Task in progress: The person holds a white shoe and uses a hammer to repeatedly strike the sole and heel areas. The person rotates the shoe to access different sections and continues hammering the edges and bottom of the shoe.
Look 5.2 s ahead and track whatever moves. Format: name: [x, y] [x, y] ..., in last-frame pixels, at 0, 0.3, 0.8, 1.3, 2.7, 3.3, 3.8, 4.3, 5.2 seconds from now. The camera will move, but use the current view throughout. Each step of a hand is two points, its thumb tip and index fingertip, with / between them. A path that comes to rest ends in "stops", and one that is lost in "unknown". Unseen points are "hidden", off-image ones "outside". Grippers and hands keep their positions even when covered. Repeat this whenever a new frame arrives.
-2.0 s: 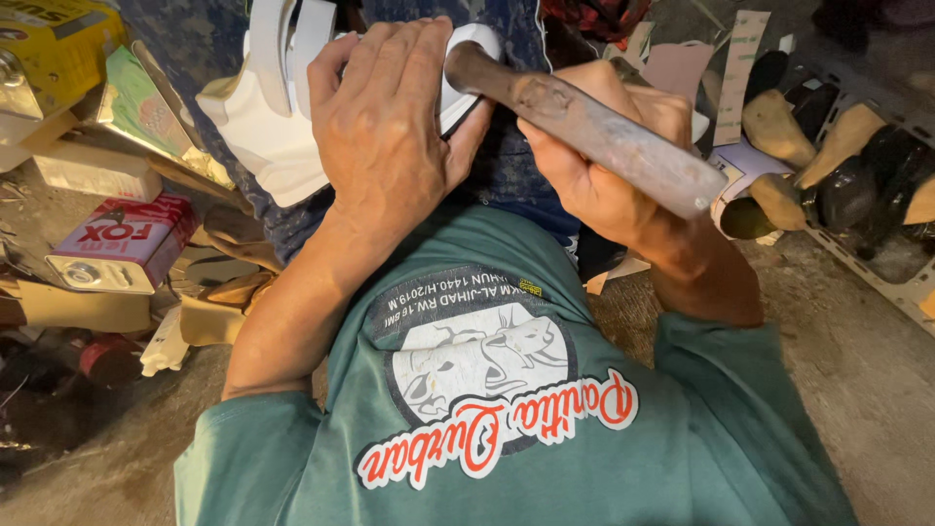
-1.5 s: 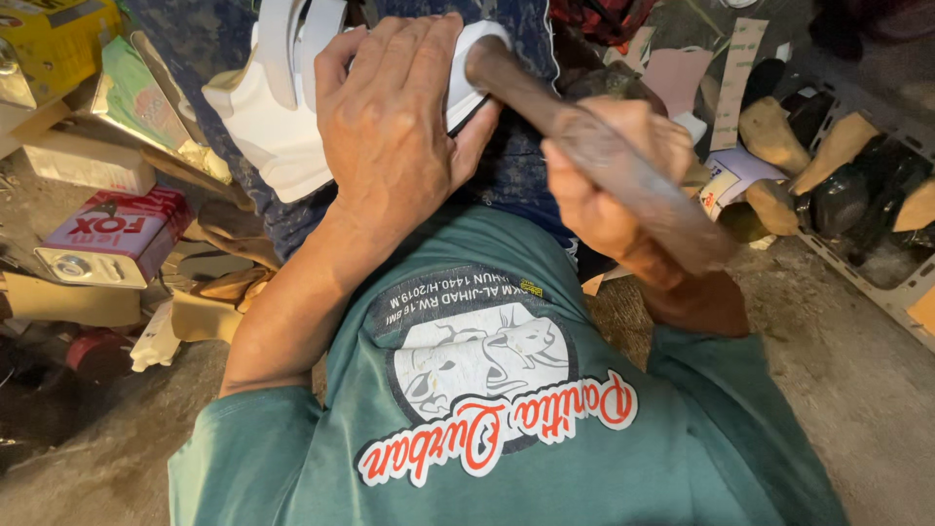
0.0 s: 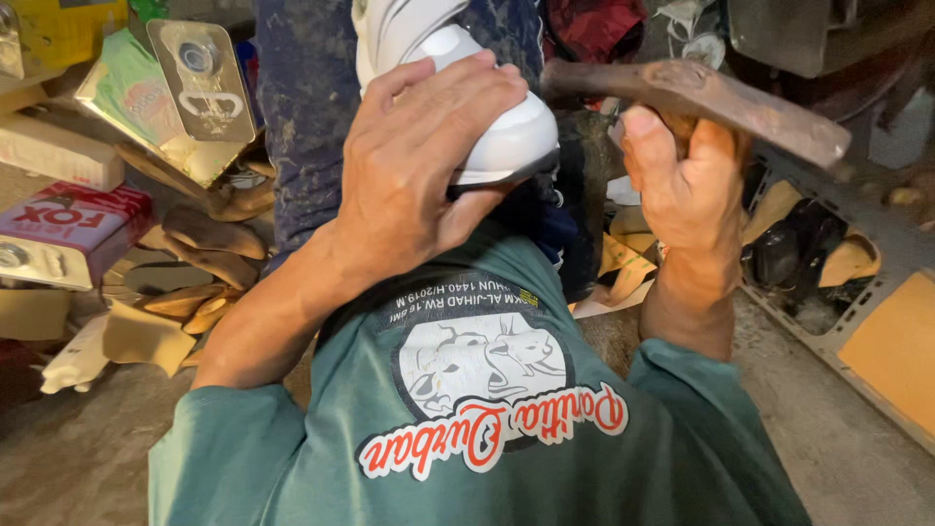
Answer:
white velcro-strap shoe: [446, 80] [439, 119] [415, 128] [405, 125] [417, 104] [416, 101] [417, 102] [424, 100] [397, 151]
cobbler's hammer with wooden handle: [687, 95] [726, 228] [652, 212] [595, 257] [657, 152] [642, 168] [674, 138] [695, 94] [627, 225]
left hand: [516, 169]/[518, 95] [510, 190]/[514, 126] [495, 205]/[498, 140] [499, 206]/[496, 136] [533, 163]/[522, 70] [532, 158]/[524, 74] [535, 156]/[525, 78] [536, 149]/[525, 89] [470, 238]/[455, 176]
right hand: [647, 122]/[657, 107] [684, 222]/[696, 206] [616, 216]/[646, 157] [559, 207]/[589, 175] [632, 159]/[647, 130] [617, 178]/[635, 144] [649, 145]/[648, 177] [641, 114]/[672, 104] [603, 226]/[611, 207]

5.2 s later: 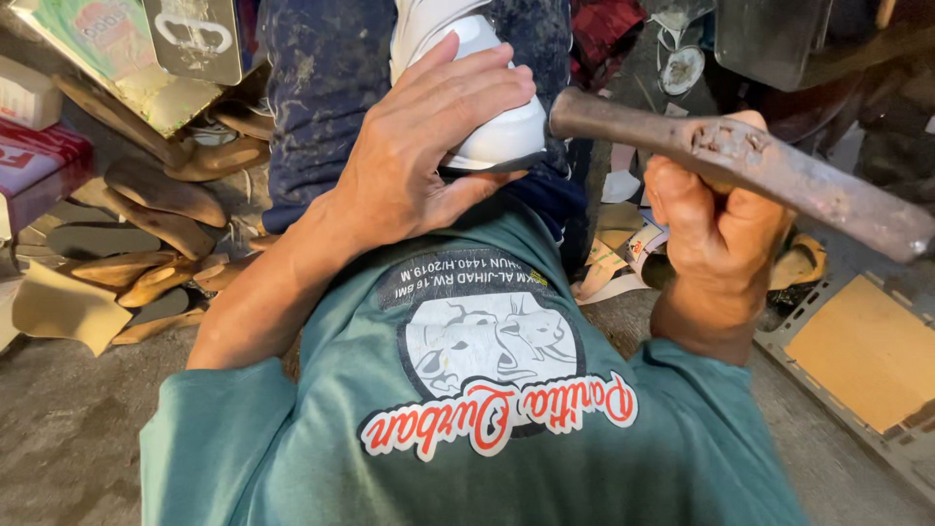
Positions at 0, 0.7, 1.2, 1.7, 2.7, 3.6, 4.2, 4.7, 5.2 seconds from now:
white velcro-strap shoe: [462, 70] [441, 70] [465, 105] [464, 80] [450, 51] [450, 49] [451, 39] [452, 20] [463, 16]
cobbler's hammer with wooden handle: [728, 152] [604, 126] [542, 177] [542, 177] [728, 125] [716, 94] [668, 88] [742, 71] [675, 114]
left hand: [523, 178]/[524, 103] [464, 174]/[440, 75] [485, 175]/[443, 85] [510, 153]/[510, 73] [549, 104]/[525, 53] [550, 103]/[533, 45] [560, 92]/[552, 26] [597, 60]/[549, 3] [585, 54]/[538, 12]
right hand: [671, 169]/[673, 155] [580, 151]/[563, 177] [869, 520]/[824, 393] [654, 188]/[659, 185] [660, 135]/[663, 114] [664, 127]/[664, 105] [630, 111]/[639, 88] [676, 119]/[672, 106] [616, 146]/[638, 144]

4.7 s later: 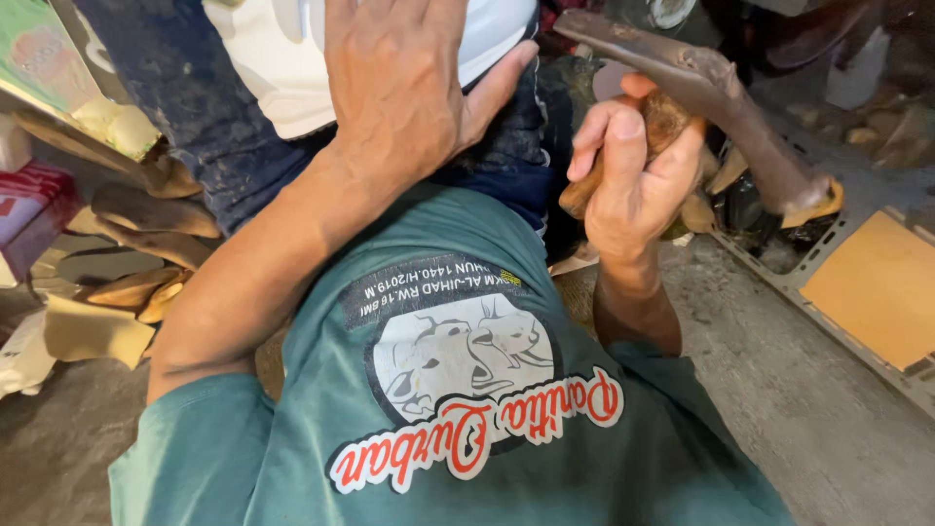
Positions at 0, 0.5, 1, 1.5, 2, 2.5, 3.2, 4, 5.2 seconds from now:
white velcro-strap shoe: [368, 44] [382, 35] [377, 34] [376, 36] [379, 32] [379, 29] stops
cobbler's hammer with wooden handle: [687, 85] [624, 131] [606, 133] [649, 122] [604, 114] [714, 84] [726, 57] [749, 2] [674, 3]
left hand: [540, 62]/[475, 5] [527, 54]/[467, 14] [521, 51]/[460, 18] [530, 47]/outside [525, 55]/outside [535, 43]/outside [529, 52]/outside [531, 61]/outside [535, 66]/outside
right hand: [633, 124]/[631, 103] [575, 151]/[601, 144] [559, 146]/[576, 129] [592, 143]/[597, 127] [558, 143]/[574, 120] [667, 118]/[653, 110] [654, 79]/[642, 77] [679, 29]/[665, 63] [619, 40]/[651, 4]

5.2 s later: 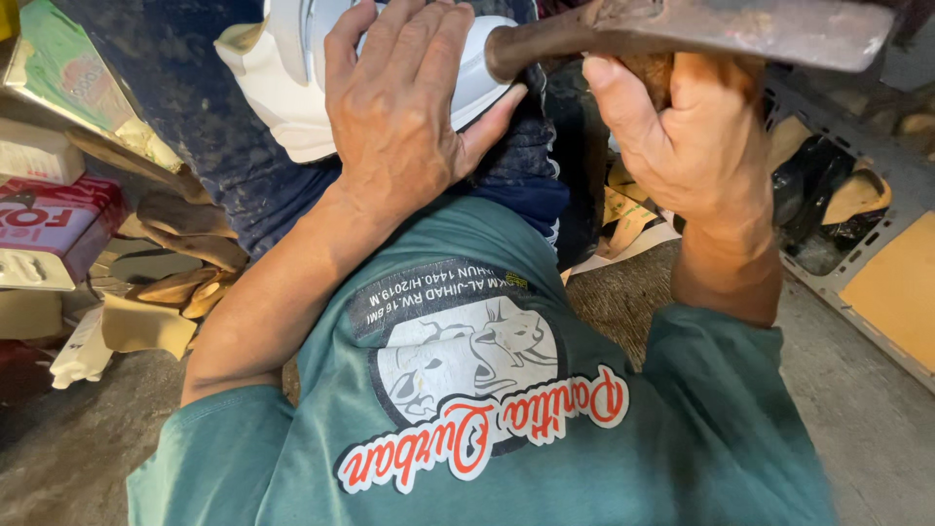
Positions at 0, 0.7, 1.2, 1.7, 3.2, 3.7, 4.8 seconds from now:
white velcro-strap shoe: [373, 70] [356, 133] [356, 191] [271, 242] [509, 324] [469, 355] [413, 319]
cobbler's hammer with wooden handle: [665, 29] [513, 156] [496, 157] [475, 159] stops
left hand: [524, 96]/[470, 23] [434, 236]/[424, 157] [447, 281]/[312, 178] [148, 193]/[268, 147] [452, 259]/[517, 276] [425, 260]/[535, 262] [230, 342]/[404, 174]
right hand: [609, 67]/[644, 26] [489, 185]/[512, 194] [453, 227]/[464, 160] [388, 299]/[343, 323] [860, 480]/[745, 428] outside [475, 358]/[563, 322]

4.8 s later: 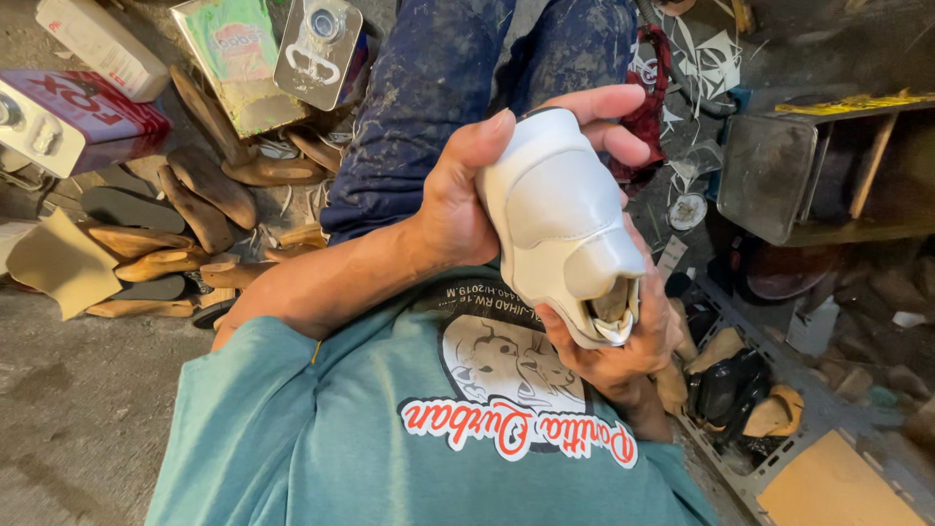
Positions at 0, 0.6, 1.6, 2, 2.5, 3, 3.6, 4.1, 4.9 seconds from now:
white velcro-strap shoe: [558, 226] [590, 268] [514, 316] [508, 315] [504, 177] [527, 118] [525, 87] stops
cobbler's hammer with wooden handle: [574, 193] [574, 193] [574, 193] [574, 193] [574, 193] [583, 211] [700, 108] [659, 131] [608, 160]
left hand: [508, 133]/[636, 108] [501, 201]/[590, 223] [591, 200]/[633, 248] [575, 214]/[613, 263] [455, 192]/[542, 167] [552, 95]/[549, 67] [499, 175]/[514, 66] [481, 161]/[514, 74] [497, 134]/[514, 56]
right hand: [541, 319]/[655, 278] [605, 331]/[579, 342] [508, 451]/[487, 405] [493, 430]/[479, 402] [682, 227]/[715, 197] [564, 243]/[590, 248] [653, 127]/[677, 113] unknown

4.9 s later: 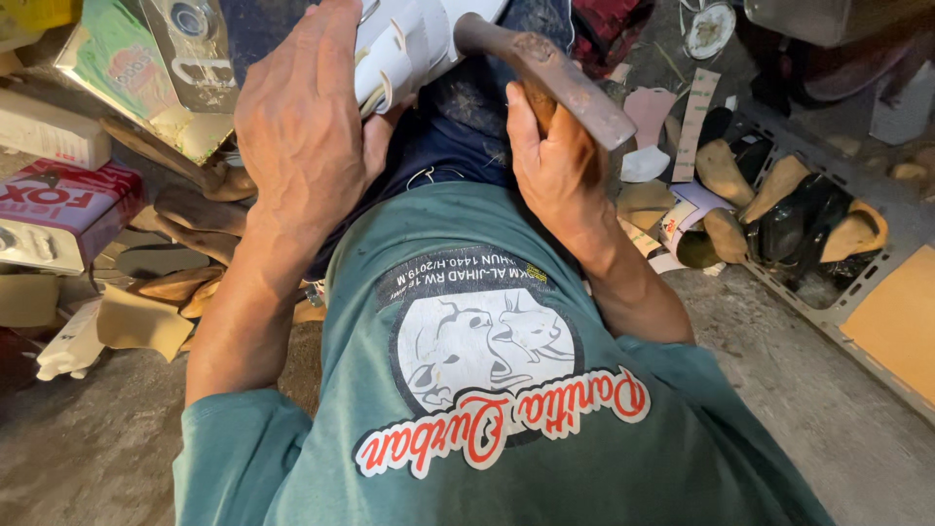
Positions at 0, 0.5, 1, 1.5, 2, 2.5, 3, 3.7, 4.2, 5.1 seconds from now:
white velcro-strap shoe: [402, 37] [411, 38] [408, 52] [392, 36] [349, 18] [355, 15] [360, 31] [349, 213] [344, 215] [352, 213]
cobbler's hammer with wooden handle: [544, 70] [660, 61] [621, 47] [499, 145] stops
left hand: [392, 106]/[353, 10] [404, 110]/[358, 18] [397, 151]/[305, 62] [347, 161]/[279, 74] outside outside outside [291, 180]/[366, 170] [288, 186]/[365, 170] [293, 181]/[376, 162]
right hand: [509, 105]/[550, 82] [585, 70]/[601, 55] [578, 95]/[585, 86] unknown

